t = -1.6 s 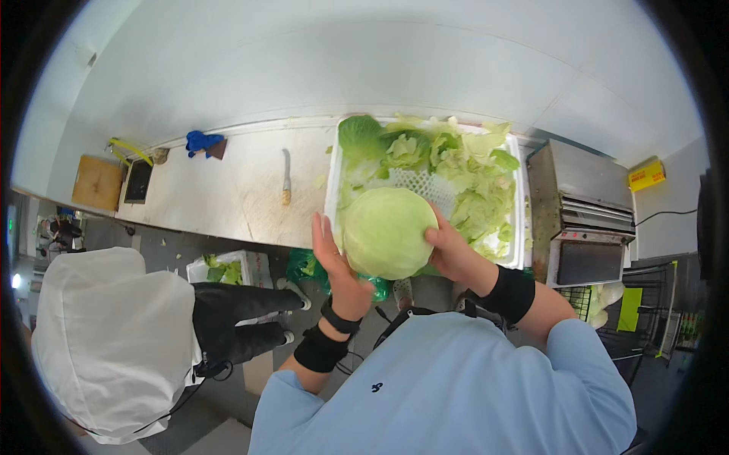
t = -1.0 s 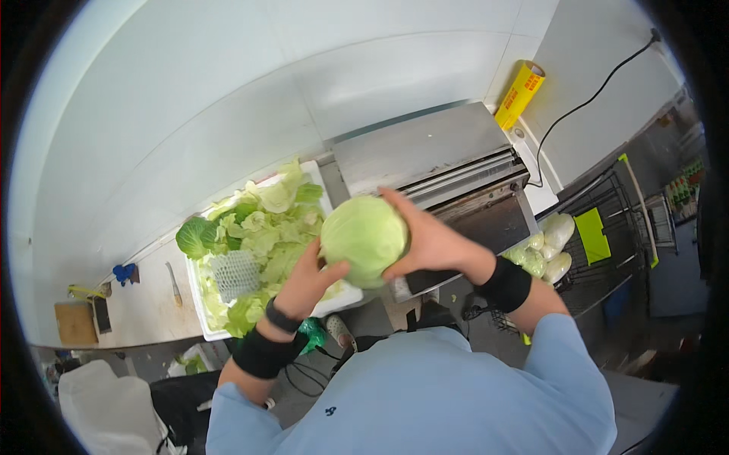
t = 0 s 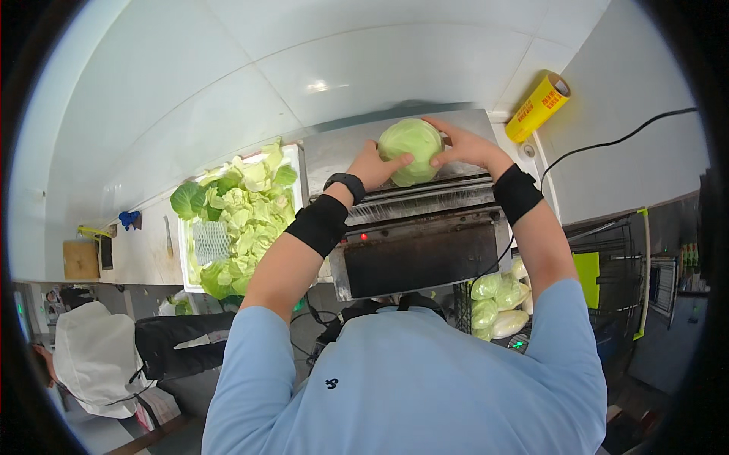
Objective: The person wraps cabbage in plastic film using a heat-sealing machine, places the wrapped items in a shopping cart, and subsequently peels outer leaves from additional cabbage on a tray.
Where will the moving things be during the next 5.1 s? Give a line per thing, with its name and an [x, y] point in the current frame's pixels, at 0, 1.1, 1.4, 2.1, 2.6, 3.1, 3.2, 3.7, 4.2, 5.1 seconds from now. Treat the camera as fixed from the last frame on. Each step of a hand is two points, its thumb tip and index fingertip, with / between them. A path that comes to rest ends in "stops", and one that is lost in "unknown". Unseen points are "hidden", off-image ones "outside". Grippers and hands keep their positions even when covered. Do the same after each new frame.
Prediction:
clear plastic film sheet: [424, 200] [424, 200] [424, 200] [424, 200] [424, 200] [424, 200] [424, 200] [422, 203] [416, 202] [428, 262]
left hand: [408, 156]/[376, 146] [390, 163]/[367, 135] [343, 187]/[340, 165] [404, 169]/[379, 142] [338, 210]/[344, 205] [337, 225]/[337, 223] [337, 224]/[337, 222] [339, 218]/[341, 213] [339, 214]/[339, 212] [337, 297]/[336, 294]

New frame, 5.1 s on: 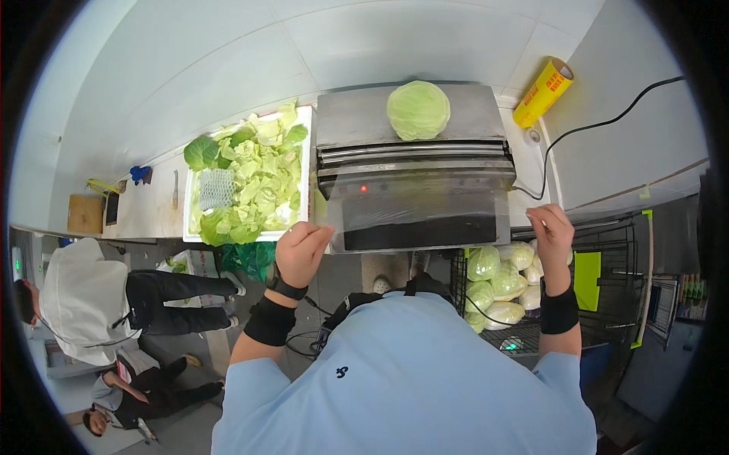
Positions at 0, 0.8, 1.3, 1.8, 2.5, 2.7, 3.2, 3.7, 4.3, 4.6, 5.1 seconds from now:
large round green cabbage: [418, 110] [418, 110] [418, 110] [418, 110] [419, 112] [417, 117] [417, 115] [437, 126] [420, 143] [418, 138] [426, 171]
clear plastic film sheet: [424, 205] [422, 122] [417, 81] [414, 118] [422, 111] [419, 119] [417, 120] [440, 131] [420, 144] [418, 139] [426, 168]
left hand: [329, 235]/[329, 230] [251, 111]/[257, 117] [374, 37]/[352, 13] [379, 101]/[370, 91] [417, 80]/[420, 78] [407, 89]/[416, 93] [410, 137]/[400, 102] [433, 165]/[418, 114] [417, 168]/[398, 117] [413, 167]/[394, 117] [413, 211]/[402, 146]
right hand: [530, 214]/[531, 210] [599, 112]/[596, 116] [461, 38]/[474, 25] [434, 98]/[445, 80] [443, 60]/[439, 52] [418, 93]/[409, 85] [433, 121]/[422, 94] [450, 138]/[438, 96] [443, 108]/[421, 127] [442, 170]/[428, 100] [449, 198]/[443, 137]

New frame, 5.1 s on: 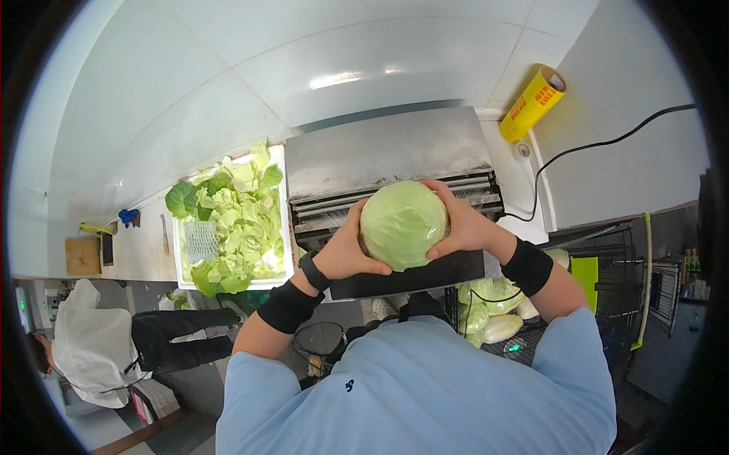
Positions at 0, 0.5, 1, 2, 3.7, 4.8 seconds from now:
large round green cabbage: [403, 224] [407, 251] [408, 254] [414, 283] [424, 451] outside
clear plastic film sheet: [403, 222] [407, 237] [406, 242] [409, 271] outside outside
left hand: [391, 272]/[376, 196] [395, 298]/[383, 227] [397, 296]/[385, 238] [401, 319]/[388, 280] outside outside
right hand: [428, 256]/[420, 182] [430, 291]/[429, 215] [428, 300]/[431, 219] [428, 319]/[422, 256] outside/[413, 453] outside

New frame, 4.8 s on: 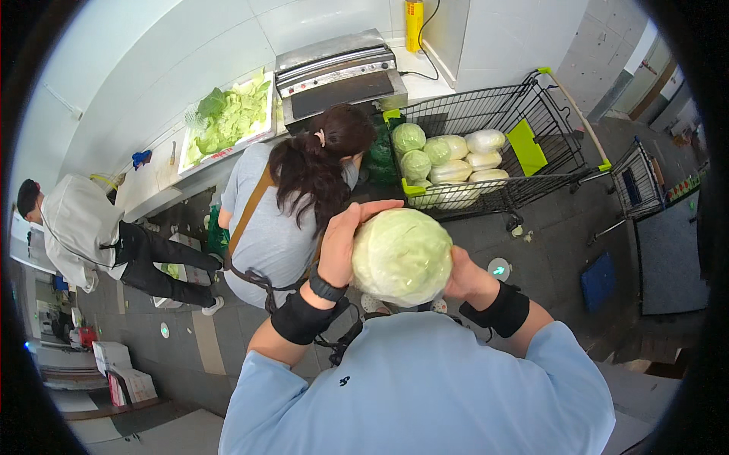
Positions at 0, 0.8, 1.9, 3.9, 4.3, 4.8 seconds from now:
large round green cabbage: [402, 257] [505, 236] [540, 213] [517, 204] [524, 200] [521, 215]
clear plastic film sheet: [402, 257] [505, 245] [526, 234] [521, 208] [523, 203] [521, 215]
left hand: [358, 200]/[397, 204] [493, 253]/[468, 196] [505, 228]/[500, 231] [514, 200]/[512, 168] [492, 265]/[520, 253] [505, 267]/[528, 238]
right hand: [455, 243]/[397, 239] [553, 226]/[491, 220] [567, 233]/[544, 203] [549, 210]/[514, 193] [558, 209]/[521, 190] [554, 217]/[514, 206]

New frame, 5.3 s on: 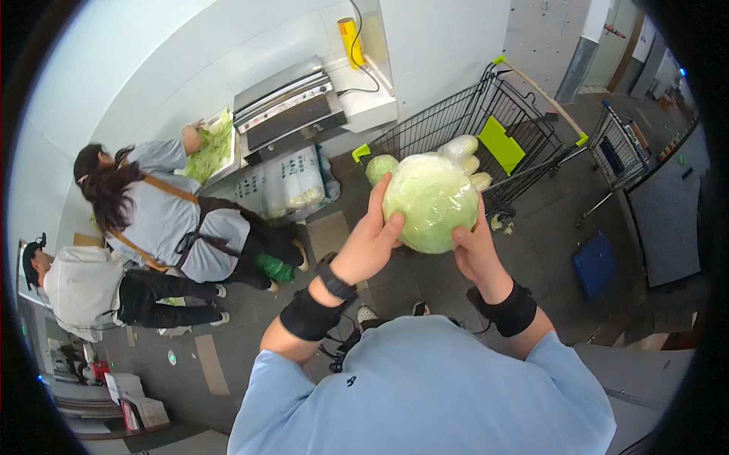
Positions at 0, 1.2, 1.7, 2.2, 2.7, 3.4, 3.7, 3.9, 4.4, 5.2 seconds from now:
large round green cabbage: [431, 204] [420, 221] [406, 206] [403, 172] [407, 132] [424, 96] [433, 93] [432, 92] [442, 97] [449, 197]
clear plastic film sheet: [431, 204] [420, 221] [406, 206] [403, 172] [407, 132] [424, 96] [433, 93] [432, 92] [442, 97] [449, 197]
left hand: [396, 210]/[391, 181] [371, 151]/[404, 148] [367, 177]/[381, 162] [358, 147]/[381, 142] [366, 104]/[390, 104] [447, 95]/[395, 83] [459, 103]/[406, 72] [459, 101]/[402, 75] [456, 116]/[414, 62] [442, 218]/[422, 214]
right hand: [448, 234]/[462, 179] [460, 236]/[443, 185] [454, 195]/[436, 174] [437, 161]/[422, 163] [423, 133]/[437, 112] [457, 108]/[441, 86] [453, 109]/[446, 78] [466, 100]/[448, 74] [476, 106]/[456, 67] [457, 182]/[441, 178]

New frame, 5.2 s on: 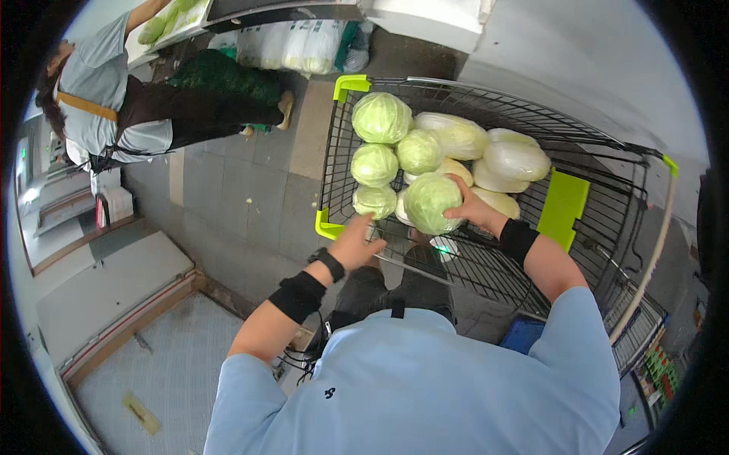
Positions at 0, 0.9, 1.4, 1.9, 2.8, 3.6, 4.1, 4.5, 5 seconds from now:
large round green cabbage: [433, 204] [410, 199] [411, 200] [416, 202] [414, 194] [404, 200] [404, 200] [404, 200] hidden
clear plastic film sheet: [433, 204] [410, 199] [411, 200] [416, 202] [414, 194] [404, 200] [404, 200] [404, 200] hidden
left hand: [384, 241]/[374, 210] [415, 208]/[388, 198] [423, 212]/[380, 193] [422, 220]/[387, 193] [406, 195]/[403, 180] [288, 275]/[298, 256] [181, 251]/[187, 236] [159, 191]/[168, 175] [144, 100]/[155, 85]
right hand: [444, 214]/[447, 173] [420, 218]/[422, 181] [407, 173]/[434, 134] [433, 169]/[445, 136] [442, 142]/[449, 132] [445, 202]/[454, 207] [336, 236]/[352, 221] [298, 184]/[316, 173] [170, 36]/[185, 20]

